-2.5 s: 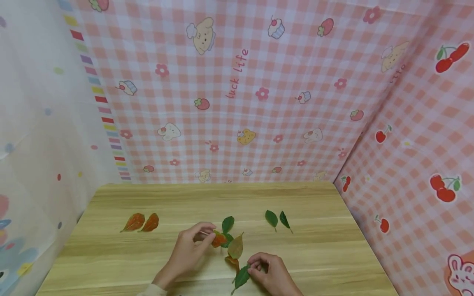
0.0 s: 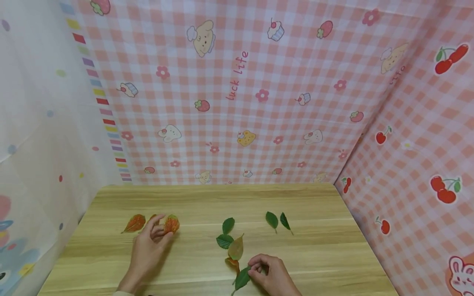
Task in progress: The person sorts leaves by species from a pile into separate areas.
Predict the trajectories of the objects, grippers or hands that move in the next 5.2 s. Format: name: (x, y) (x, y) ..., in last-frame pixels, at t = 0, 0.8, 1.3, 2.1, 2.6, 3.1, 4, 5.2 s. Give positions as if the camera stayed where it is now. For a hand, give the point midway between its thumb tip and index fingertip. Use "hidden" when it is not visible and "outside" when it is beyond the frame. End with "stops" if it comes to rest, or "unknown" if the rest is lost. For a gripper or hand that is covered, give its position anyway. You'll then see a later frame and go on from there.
narrow green leaf: (242, 279) (242, 279) (242, 279) (241, 279) (242, 279) (241, 279) (255, 272) (271, 248)
right hand: (246, 264) (246, 264) (246, 264) (246, 263) (246, 264) (246, 264) (255, 254) (275, 239)

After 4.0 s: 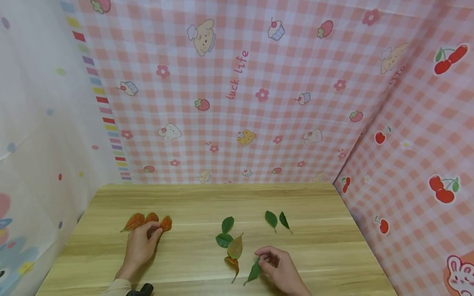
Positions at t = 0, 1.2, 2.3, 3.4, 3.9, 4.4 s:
narrow green leaf: (255, 271) (270, 247) (285, 251) (300, 227) (301, 222) (297, 220)
right hand: (254, 253) (275, 239) (282, 235) (295, 226) (296, 222) (298, 221)

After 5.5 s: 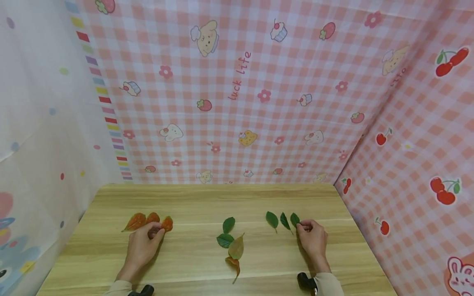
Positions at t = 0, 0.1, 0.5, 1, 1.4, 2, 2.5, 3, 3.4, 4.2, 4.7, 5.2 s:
small curled orange leaf: (233, 263) (233, 263) (233, 263) (233, 263) (233, 263) (233, 263) (233, 263) (233, 263) (238, 266) (231, 275) (223, 275) (214, 257)
left hand: (166, 224) (166, 224) (166, 225) (166, 224) (163, 223) (177, 224) (211, 245) (231, 260) (235, 259) (231, 264) (223, 263) (211, 249)
right hand: (295, 221) (295, 221) (295, 221) (296, 221) (297, 220) (296, 218) (281, 215) (257, 217) (244, 218) (231, 218) stops

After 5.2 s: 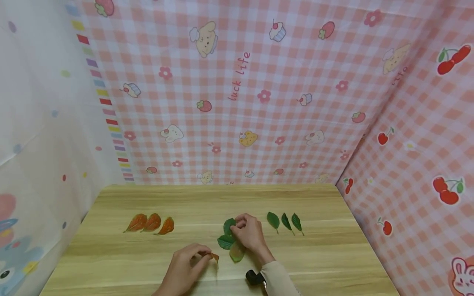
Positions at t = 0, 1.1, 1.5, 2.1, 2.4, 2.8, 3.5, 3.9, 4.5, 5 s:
small curled orange leaf: (215, 257) (197, 241) (194, 232) (187, 236) (183, 230) (182, 230) (182, 227) stops
broad green leaf: (229, 226) (229, 226) (229, 226) (229, 226) (229, 226) (229, 226) (229, 226) (229, 224) (242, 211) (260, 208)
left hand: (212, 249) (197, 233) (195, 232) (186, 235) (184, 229) (181, 228) stops
right hand: (232, 220) (232, 221) (232, 221) (232, 221) (232, 221) (232, 220) (232, 220) (233, 219) (245, 210) (261, 207)

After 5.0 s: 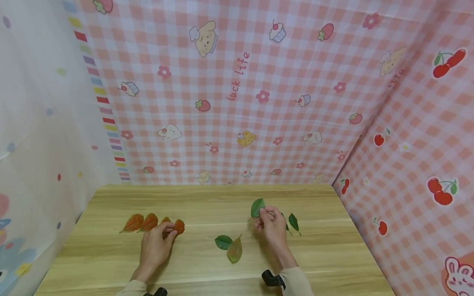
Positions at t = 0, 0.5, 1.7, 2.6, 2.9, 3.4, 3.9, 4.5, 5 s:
broad green leaf: (258, 208) (273, 211) (309, 217) (304, 220) stops
right hand: (259, 207) (273, 210) (306, 219) (304, 221) (303, 221) (304, 221) (303, 221) (304, 220) (308, 219)

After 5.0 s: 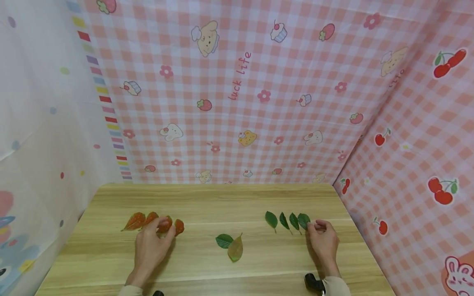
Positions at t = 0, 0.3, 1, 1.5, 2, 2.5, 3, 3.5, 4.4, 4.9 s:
orange leaf with tan underside: (236, 249) (236, 249) (236, 249) (237, 248) (237, 250) (227, 256) (210, 248) (203, 243) (193, 230) (196, 232)
left hand: (174, 219) (186, 220) (228, 252) (234, 250) (234, 252) (224, 254) (209, 240) (202, 237) (194, 226) (195, 230)
right hand: (308, 218) (310, 218) (291, 211) (267, 215) (253, 223) (241, 230) (232, 236) stops

